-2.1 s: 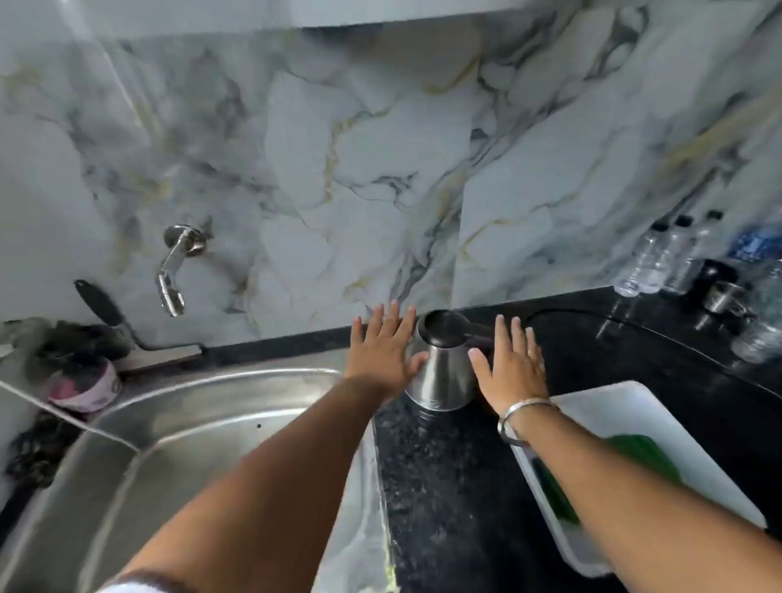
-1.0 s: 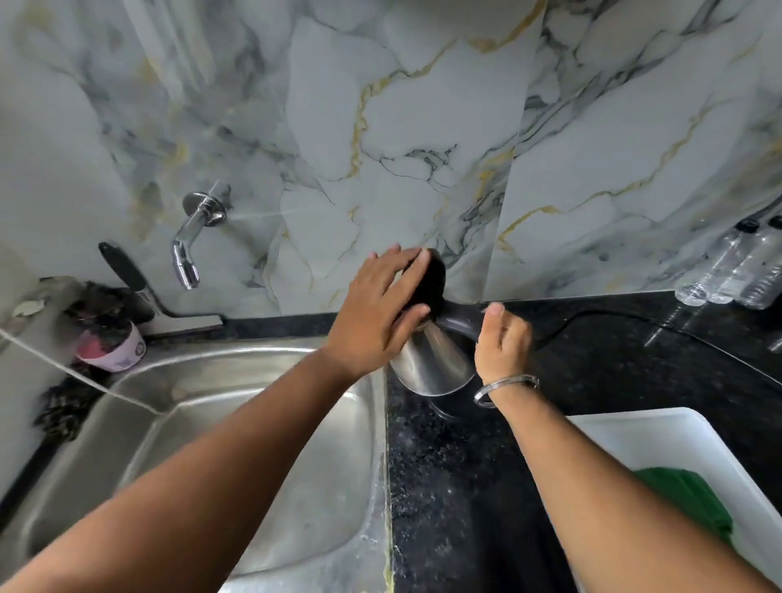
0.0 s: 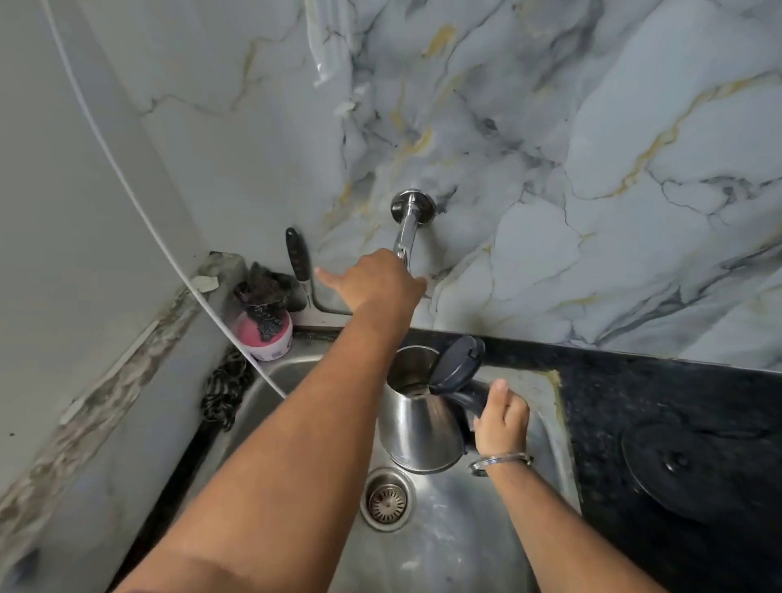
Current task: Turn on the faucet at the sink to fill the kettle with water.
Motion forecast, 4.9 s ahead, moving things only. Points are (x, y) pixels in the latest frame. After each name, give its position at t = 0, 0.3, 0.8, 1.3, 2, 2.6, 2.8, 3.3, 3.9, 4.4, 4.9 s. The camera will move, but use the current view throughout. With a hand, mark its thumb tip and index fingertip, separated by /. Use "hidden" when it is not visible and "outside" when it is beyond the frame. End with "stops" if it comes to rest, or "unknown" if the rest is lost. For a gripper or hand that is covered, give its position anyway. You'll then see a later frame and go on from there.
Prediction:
steel electric kettle: (422, 413) (411, 399) (409, 402) (419, 406) (420, 401) (420, 399) (420, 399) (412, 402) (411, 407) (413, 403) (414, 400)
left hand: (422, 279)/(396, 286) (416, 296)/(420, 293) (387, 303)/(390, 296) (395, 373)/(391, 373) (383, 375)/(386, 374) (387, 371)/(391, 377) (386, 374)/(390, 378) (381, 377)/(382, 376) (376, 381)/(376, 376) (374, 378)/(376, 376) (379, 374)/(381, 373)
right hand: (500, 372)/(484, 410) (490, 361)/(470, 397) (486, 357)/(461, 387) (497, 354)/(474, 395) (498, 353)/(472, 389) (502, 354)/(473, 393) (500, 354)/(471, 390) (494, 354)/(464, 395) (494, 362)/(461, 394) (497, 358)/(465, 392) (496, 353)/(468, 395)

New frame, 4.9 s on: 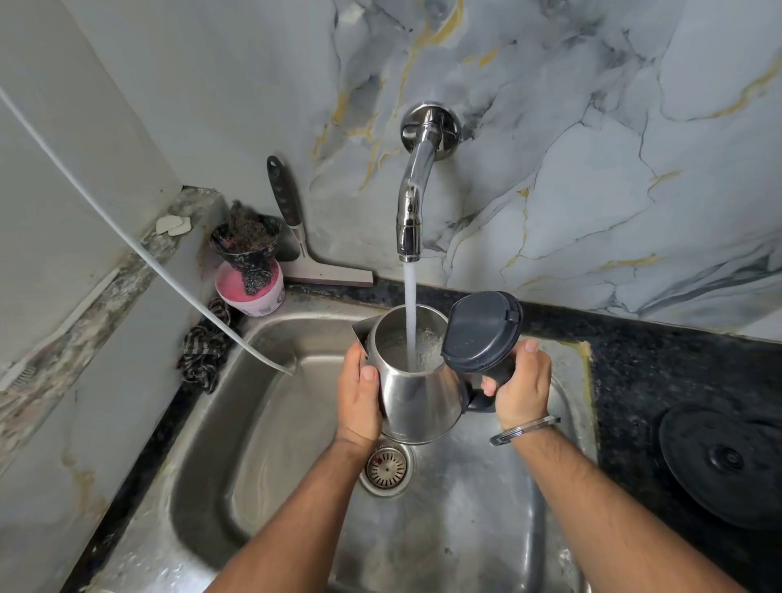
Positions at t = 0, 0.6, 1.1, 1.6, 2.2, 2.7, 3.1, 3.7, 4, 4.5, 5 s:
steel electric kettle: (419, 378) (422, 377) (419, 376) (418, 376) (418, 372) (423, 378) (423, 383) (423, 383) (423, 387) (479, 446) (626, 555)
left hand: (377, 347)/(382, 340) (378, 347)/(386, 338) (379, 351)/(385, 347) (375, 346)/(380, 345) (362, 314)/(367, 302) (407, 248)/(411, 243) (417, 247)/(422, 241) (404, 232)/(428, 241) (444, 222)/(404, 238) (606, 426)/(587, 348) (628, 507)/(630, 485)
right hand: (528, 329)/(486, 376) (534, 327)/(488, 374) (531, 331)/(489, 378) (530, 331)/(486, 376) (537, 328)/(490, 372) (534, 335)/(490, 378) (531, 341)/(489, 371) (532, 340)/(490, 368) (536, 345)/(492, 379) (620, 414)/(556, 415) outside

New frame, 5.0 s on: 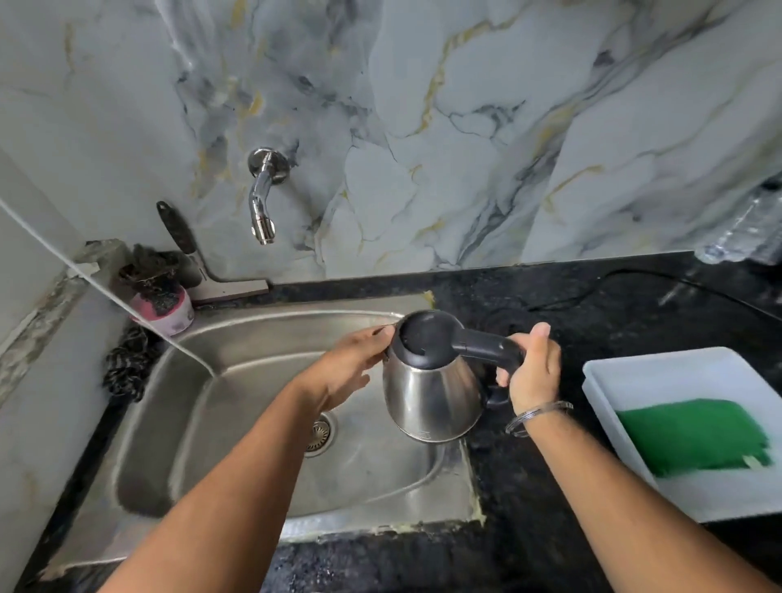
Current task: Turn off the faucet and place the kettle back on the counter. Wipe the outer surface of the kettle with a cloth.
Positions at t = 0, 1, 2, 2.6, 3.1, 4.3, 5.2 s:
steel electric kettle: (434, 378) (527, 313) (525, 326) (525, 326) (499, 334) stops
green cloth: (692, 437) (692, 437) (686, 425) (746, 385) (614, 285) (587, 341) (589, 303)
left hand: (395, 324)/(411, 325) (501, 270)/(510, 263) (603, 271)/(569, 248) (595, 272)/(557, 262) (571, 261)/(550, 240) (545, 263)/(509, 278) (556, 254)/(541, 230)
right hand: (541, 321)/(494, 362) (625, 260)/(586, 278) (704, 399)/(741, 406) (729, 377)/(722, 380) (552, 311)/(574, 296) (572, 345)/(564, 345) (571, 303)/(563, 297)

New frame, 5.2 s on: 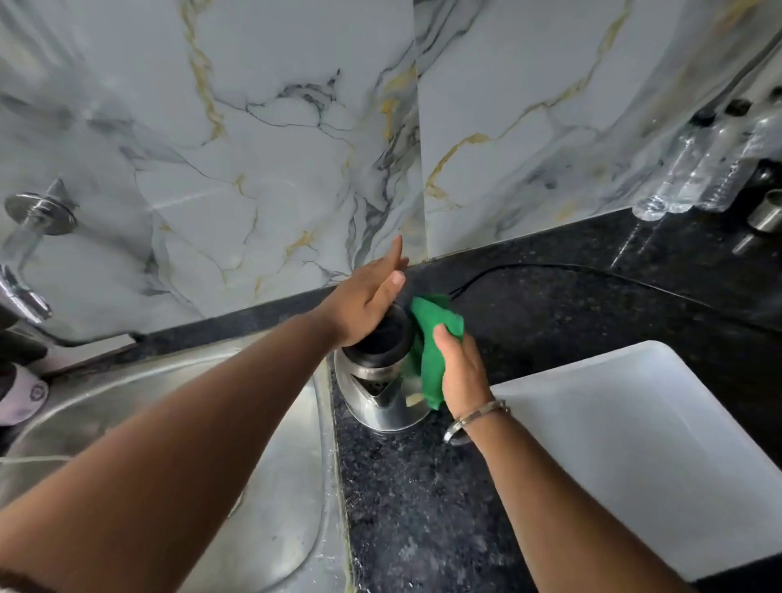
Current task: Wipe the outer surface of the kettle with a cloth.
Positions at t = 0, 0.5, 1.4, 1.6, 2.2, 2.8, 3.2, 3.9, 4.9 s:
steel electric kettle: (382, 373) (386, 372) (370, 369) (364, 365) (389, 373) (389, 373) (389, 363) (387, 369) (384, 378)
green cloth: (434, 344) (443, 371) (425, 331) (418, 344) (547, 357) (450, 387) (427, 422) (359, 487) (403, 317)
left hand: (402, 275)/(396, 239) (385, 264)/(348, 238) (360, 299)/(347, 269) (354, 296)/(346, 264) (358, 303)/(355, 267) (358, 308)/(343, 283) (354, 312)/(337, 291) (369, 332)/(338, 298) (405, 375)/(347, 294)
right hand: (432, 333)/(425, 325) (450, 354)/(443, 355) (378, 373)/(416, 324) (362, 387)/(413, 343) (570, 338)/(545, 336) (454, 381)/(444, 376) (358, 465)/(393, 431) (366, 448)/(365, 467) (406, 332)/(400, 311)

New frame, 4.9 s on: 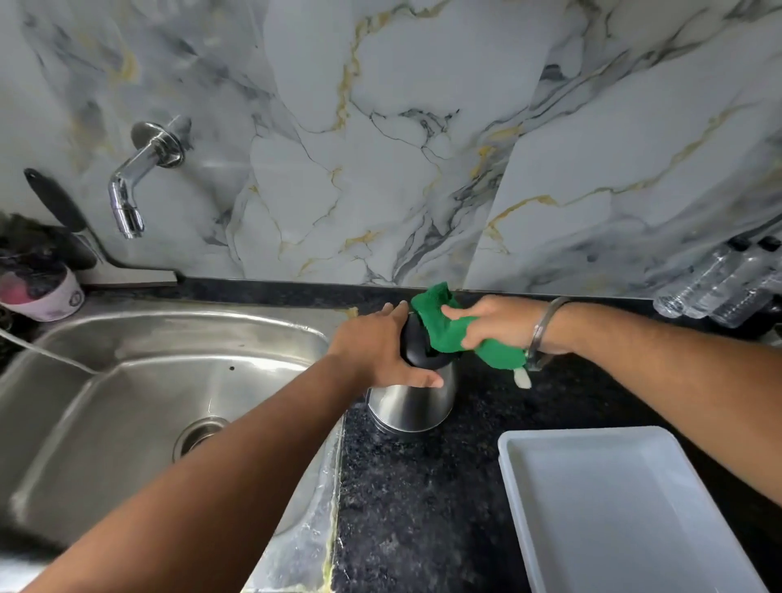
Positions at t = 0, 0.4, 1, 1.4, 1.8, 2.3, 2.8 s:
steel electric kettle: (413, 380) (420, 372) (425, 366) (424, 365) (418, 377) stops
green cloth: (458, 330) (513, 287) (455, 304) (456, 307) (440, 323) (596, 341) (681, 481)
left hand: (443, 381)/(404, 296) (452, 366)/(407, 321) (449, 367)/(409, 311) (445, 365)/(394, 290) (452, 367)/(396, 294) (465, 357)/(408, 275) (599, 464)/(602, 460)
right hand: (462, 343)/(452, 325) (510, 281)/(492, 267) (444, 289)/(438, 302) (457, 291)/(455, 292) (440, 362)/(431, 330) (620, 293)/(580, 299) (744, 464)/(721, 452)

